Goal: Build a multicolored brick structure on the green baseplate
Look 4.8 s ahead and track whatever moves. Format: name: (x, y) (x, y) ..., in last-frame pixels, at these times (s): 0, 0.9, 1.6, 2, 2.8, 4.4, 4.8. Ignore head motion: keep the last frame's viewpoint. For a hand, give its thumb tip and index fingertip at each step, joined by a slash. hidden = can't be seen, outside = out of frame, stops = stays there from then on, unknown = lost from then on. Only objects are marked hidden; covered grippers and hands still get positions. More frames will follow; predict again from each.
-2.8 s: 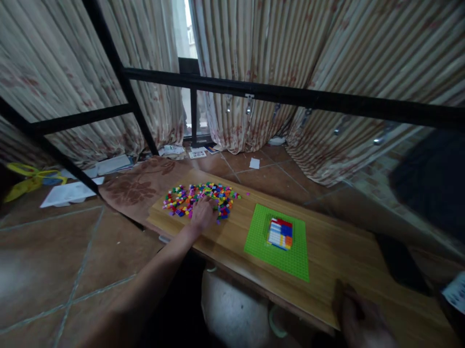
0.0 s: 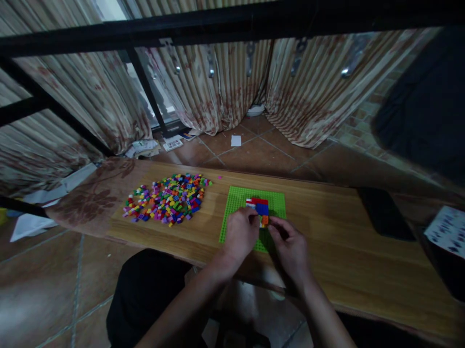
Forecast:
left hand: (256, 217)/(261, 218) (255, 221)/(259, 219) (256, 220)/(261, 216) (255, 220)/(261, 215) (255, 220)/(260, 212) (200, 227)/(203, 227) (183, 236)/(187, 232)

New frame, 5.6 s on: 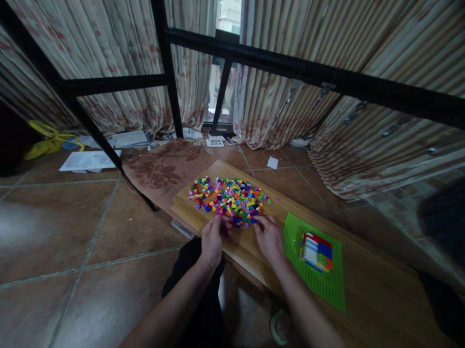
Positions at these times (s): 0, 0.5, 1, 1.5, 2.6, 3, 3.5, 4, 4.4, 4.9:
narrow blue brick: (253, 221) (259, 229) (287, 259) (329, 274) (327, 265) stops
left hand: (221, 215)/(228, 221) (236, 221)/(237, 225) (285, 263)/(291, 260) (326, 276)/(329, 275) (324, 265)/(324, 261) (323, 266)/(325, 264) (323, 267)/(324, 264) (323, 269)/(324, 264) (321, 269)/(323, 262) (278, 249)/(281, 244)
right hand: (258, 225)/(253, 218) (259, 230)/(257, 230) (297, 262)/(289, 258) (336, 281)/(333, 275) (339, 268)/(333, 266) (341, 267)/(334, 267) (340, 266)/(332, 267) (339, 265)/(330, 267) (342, 266)/(332, 267) (353, 283)/(341, 283)

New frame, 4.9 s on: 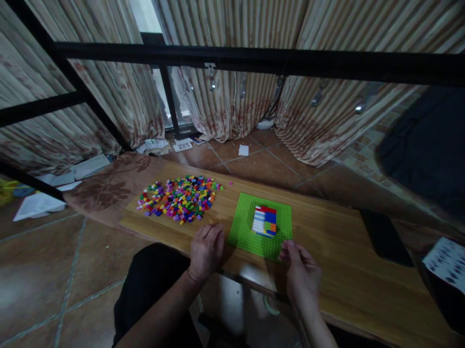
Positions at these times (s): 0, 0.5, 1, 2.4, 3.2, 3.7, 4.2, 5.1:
narrow blue brick: hidden hidden hidden (185, 217) (208, 237) (243, 238) (249, 225) (256, 206)
left hand: (222, 233)/(225, 227) (176, 229)/(178, 222) (178, 230)/(178, 220) (179, 227)/(182, 218) (209, 239)/(214, 238) (244, 240)/(248, 239) unknown
right hand: (287, 242)/(284, 245) (201, 228)/(200, 226) (192, 218)/(193, 215) (192, 218)/(190, 218) (215, 242)/(209, 240) (253, 245)/(246, 240) (292, 238)/(290, 235) (298, 222)/(295, 221)

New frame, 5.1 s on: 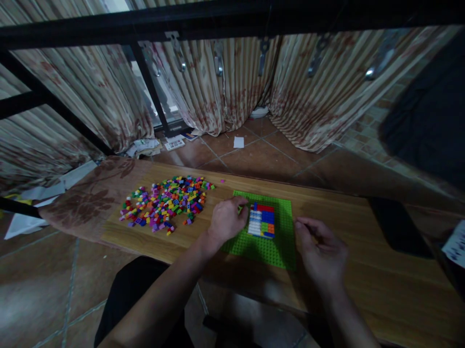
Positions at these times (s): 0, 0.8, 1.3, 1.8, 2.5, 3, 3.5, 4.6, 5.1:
left hand: (247, 207)/(249, 204) (256, 204)/(258, 211) (258, 205)/(259, 211) (258, 206)/(258, 211) (221, 240)/(227, 242) (209, 261)/(214, 257) (216, 270)/(218, 267) (223, 224)/(230, 217) (246, 220)/(253, 205)
right hand: (298, 222)/(295, 220) (281, 207)/(277, 205) stops

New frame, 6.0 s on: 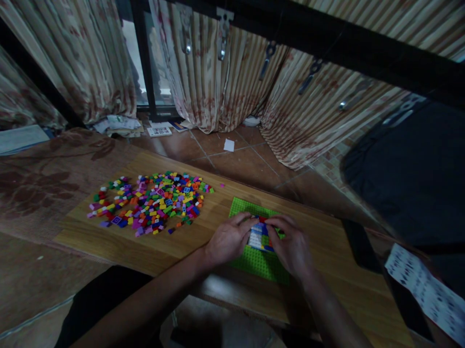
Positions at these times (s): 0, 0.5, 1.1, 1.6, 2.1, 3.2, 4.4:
left hand: (249, 234)/(260, 222) (248, 237)/(259, 224) (254, 235)/(260, 226) (238, 235)/(251, 222) (202, 214)/(209, 213) (228, 256)/(230, 255) (220, 242)/(220, 246)
right hand: (270, 226)/(263, 225) (271, 234)/(262, 226) (274, 236)/(259, 225) (288, 232)/(275, 219) (229, 241)/(223, 233) (198, 211)/(193, 208) (185, 216)/(180, 214)

